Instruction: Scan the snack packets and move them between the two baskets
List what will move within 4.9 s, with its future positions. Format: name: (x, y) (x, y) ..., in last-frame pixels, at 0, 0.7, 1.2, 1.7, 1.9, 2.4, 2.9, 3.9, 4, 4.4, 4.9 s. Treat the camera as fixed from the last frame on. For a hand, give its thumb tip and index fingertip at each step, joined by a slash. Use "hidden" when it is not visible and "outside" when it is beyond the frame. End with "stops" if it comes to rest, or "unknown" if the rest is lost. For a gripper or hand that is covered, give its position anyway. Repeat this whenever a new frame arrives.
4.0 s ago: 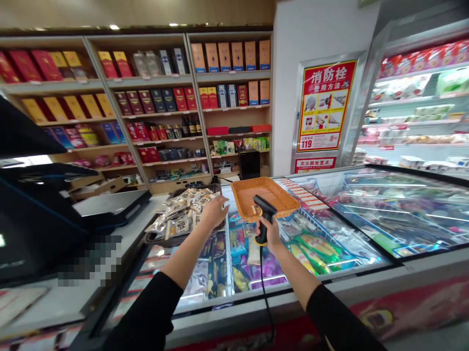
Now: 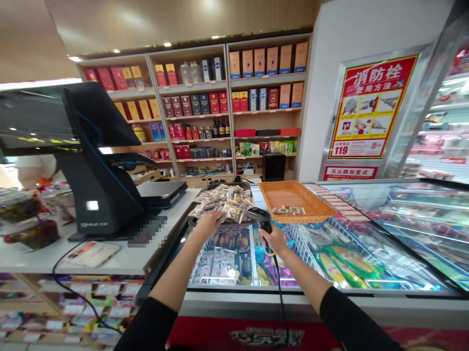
black and yellow barcode scanner: (262, 221) (293, 215) (293, 219) (293, 220) (293, 219) (305, 219) (317, 218) (284, 224) (283, 223) (279, 218) (274, 220)
clear and gold snack packet: (220, 214) (261, 198) (264, 201) (265, 201) (264, 201) (283, 198) (284, 208) stops
clear and gold snack packet: hidden hidden hidden hidden hidden hidden hidden (233, 192) (239, 191) (250, 195) (252, 200)
left hand: (223, 220)/(228, 215) (264, 201)/(264, 197) (264, 206)/(266, 202) (263, 207)/(266, 202) (263, 206)/(266, 201) (273, 200)/(284, 195) (276, 203)/(284, 199) (232, 194)/(232, 192) (239, 190)/(240, 193) (252, 197)/(250, 199) (252, 198)/(250, 200)
right hand: (259, 229)/(262, 229) (289, 222)/(292, 224) (289, 224)/(291, 227) stops

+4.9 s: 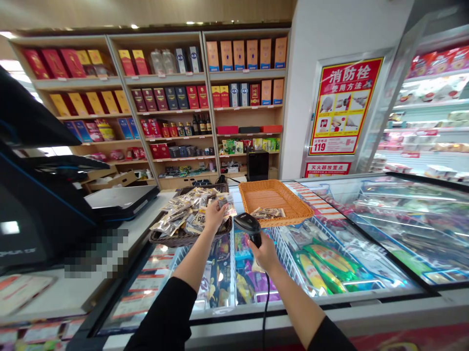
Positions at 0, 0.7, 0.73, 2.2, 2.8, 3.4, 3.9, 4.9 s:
black and yellow barcode scanner: (251, 229) (289, 225) (288, 225) (255, 228) (247, 230) (283, 223) (276, 224) (257, 232)
clear and gold snack packet: (226, 208) (261, 201) (267, 205) (262, 211) (262, 211) hidden hidden hidden
clear and gold snack packet: hidden hidden hidden (223, 206) (222, 207) (264, 208) stops
left hand: (227, 205)/(226, 206) (256, 204)/(262, 197) (260, 208)/(265, 201) (224, 205)/(222, 207) (223, 207)/(220, 210) (255, 214)/(261, 214) (239, 209)/(245, 204) (223, 209)/(224, 209)
right hand: (249, 241)/(249, 237) (285, 224)/(284, 228) (285, 224)/(284, 229) (250, 239)/(253, 239) (246, 243)/(247, 239) (280, 223)/(278, 227) (272, 225)/(273, 229) (250, 239)/(253, 239)

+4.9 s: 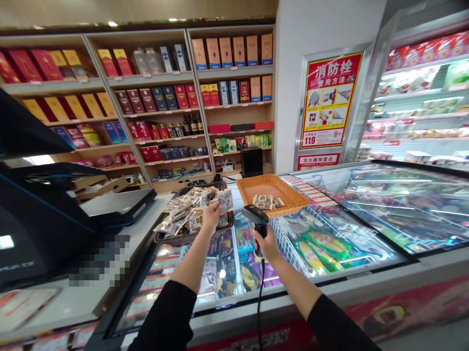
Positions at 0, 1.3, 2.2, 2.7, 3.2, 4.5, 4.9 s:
black and yellow barcode scanner: (259, 223) (290, 215) (263, 217) (260, 224) (253, 222) (283, 215) (279, 213)
clear and gold snack packet: (224, 201) (263, 197) hidden hidden hidden hidden hidden
clear and gold snack packet: hidden hidden (214, 204) (218, 207) (220, 201) (262, 198) (262, 199)
left hand: (224, 205)/(225, 205) (253, 199)/(261, 191) (223, 213)/(216, 211) (226, 218)/(209, 203) (219, 205)/(220, 206) (258, 207)/(261, 207) (254, 201)/(255, 199)
right hand: (253, 230)/(256, 230) (288, 213)/(287, 219) (259, 219)/(262, 221) (256, 226)/(260, 227) (249, 232)/(250, 231) (280, 215)/(279, 220) (275, 214)/(274, 219)

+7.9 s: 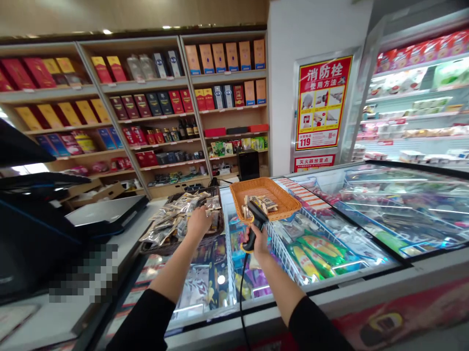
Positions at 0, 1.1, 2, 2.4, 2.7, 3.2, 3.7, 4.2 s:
black and yellow barcode scanner: (256, 221) (236, 235) (291, 216) (289, 214) (257, 216) (248, 220) (250, 221) (240, 221)
clear and gold snack packet: hidden (210, 217) (270, 198) (269, 203) stops
left hand: (213, 216)/(210, 210) (208, 221)/(209, 226) (265, 201)/(267, 196) (256, 201)/(257, 196) (216, 208)/(214, 202) (211, 207)/(205, 206) (213, 210)/(208, 209) (213, 204)/(212, 204)
right hand: (251, 224)/(253, 228) (231, 246)/(233, 244) (292, 213)/(286, 218) (288, 213)/(284, 217) (255, 217)/(257, 220) (245, 222)/(246, 222) (246, 223)/(249, 226) (239, 231)/(241, 227)

